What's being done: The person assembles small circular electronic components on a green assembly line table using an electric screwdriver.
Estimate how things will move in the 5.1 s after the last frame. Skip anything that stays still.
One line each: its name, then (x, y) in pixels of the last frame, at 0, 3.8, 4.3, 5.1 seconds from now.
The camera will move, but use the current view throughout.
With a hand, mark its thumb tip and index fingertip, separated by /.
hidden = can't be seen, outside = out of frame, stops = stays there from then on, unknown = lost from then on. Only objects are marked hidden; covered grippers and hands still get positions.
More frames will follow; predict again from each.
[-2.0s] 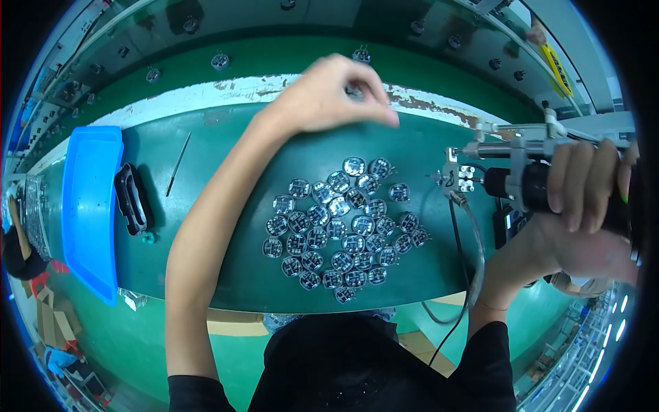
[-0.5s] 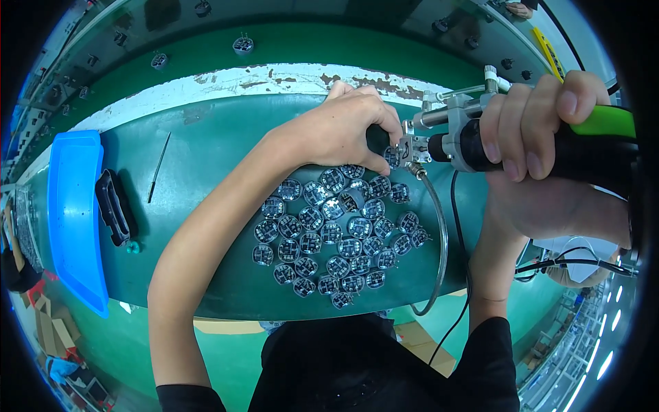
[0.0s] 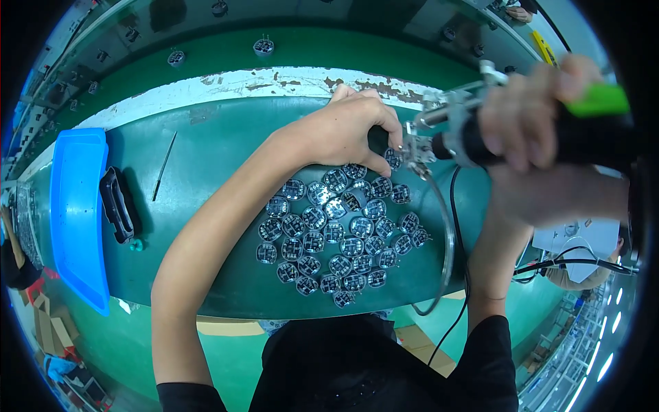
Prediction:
black electric screwdriver with green lever: (525, 137) (523, 178) (515, 169) (519, 173)
round grey electronic component: (393, 158) (397, 192) stops
round grey electronic component: (264, 46) (398, 157) stops

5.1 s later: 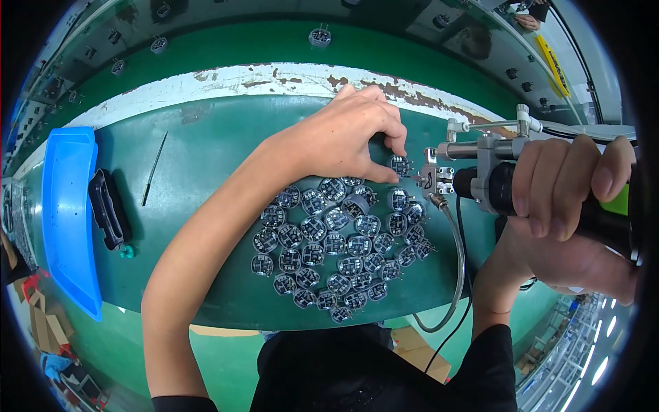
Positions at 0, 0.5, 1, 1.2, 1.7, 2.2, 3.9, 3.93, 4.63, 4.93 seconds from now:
black electric screwdriver with green lever: (533, 192) (525, 186) (575, 206) (573, 185) (576, 200) (527, 171) (528, 172) (529, 172) (569, 204) (575, 197)
round grey electronic component: (400, 166) (400, 166) (407, 183) stops
round grey electronic component: (320, 37) (320, 37) (320, 37) (320, 37) (411, 135) (401, 165) (390, 159) (390, 159) (389, 165) (386, 164)
round grey electronic component: (159, 44) (159, 44) (159, 44) (159, 44) (159, 44) (159, 44) (159, 44) (159, 44) (159, 44) (293, 24)

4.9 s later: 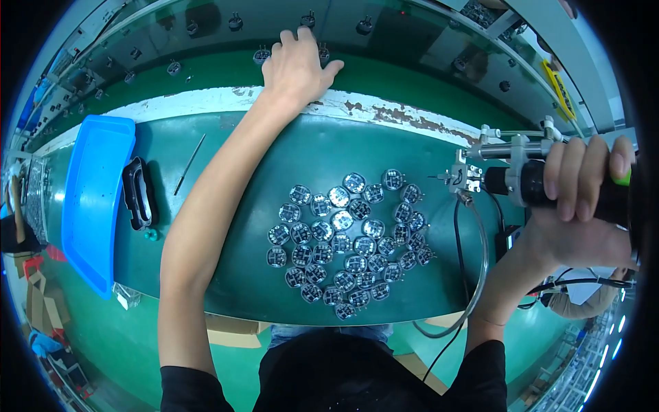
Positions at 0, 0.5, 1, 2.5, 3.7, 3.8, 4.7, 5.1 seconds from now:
black electric screwdriver with green lever: (551, 184) (534, 185) (530, 179) outside outside hidden hidden hidden
round grey electronic component: (321, 54) (404, 139) (405, 120) hidden (257, 339) (241, 259) (404, 161) (405, 168)
left hand: (335, 59)/(311, 45) (397, 142)/(404, 129) (401, 124)/(402, 111) outside (260, 292)/(254, 252) (245, 233)/(242, 197) (396, 156)/(409, 151) (393, 183)/(407, 163)

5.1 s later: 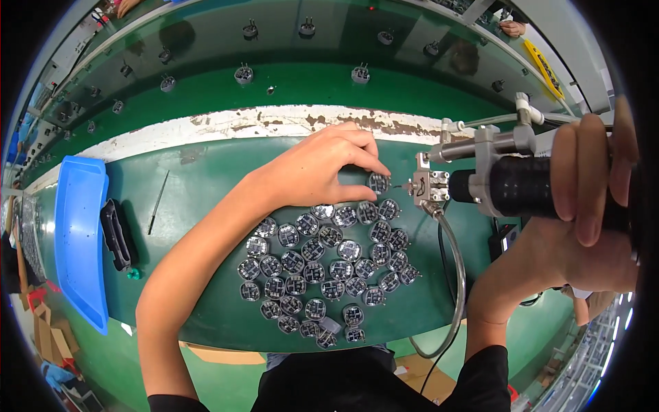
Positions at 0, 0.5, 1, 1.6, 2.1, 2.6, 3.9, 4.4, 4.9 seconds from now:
black electric screwdriver with green lever: hidden (488, 167) (489, 162) (505, 160) (502, 163) hidden (539, 214) (481, 161) (462, 154)
left hand: (368, 198)/(382, 174) (369, 203)/(369, 180) (372, 204)/(375, 179) (375, 202)/(379, 172) (378, 184)/(371, 174) (374, 198)/(380, 169) (370, 203)/(358, 170) stops

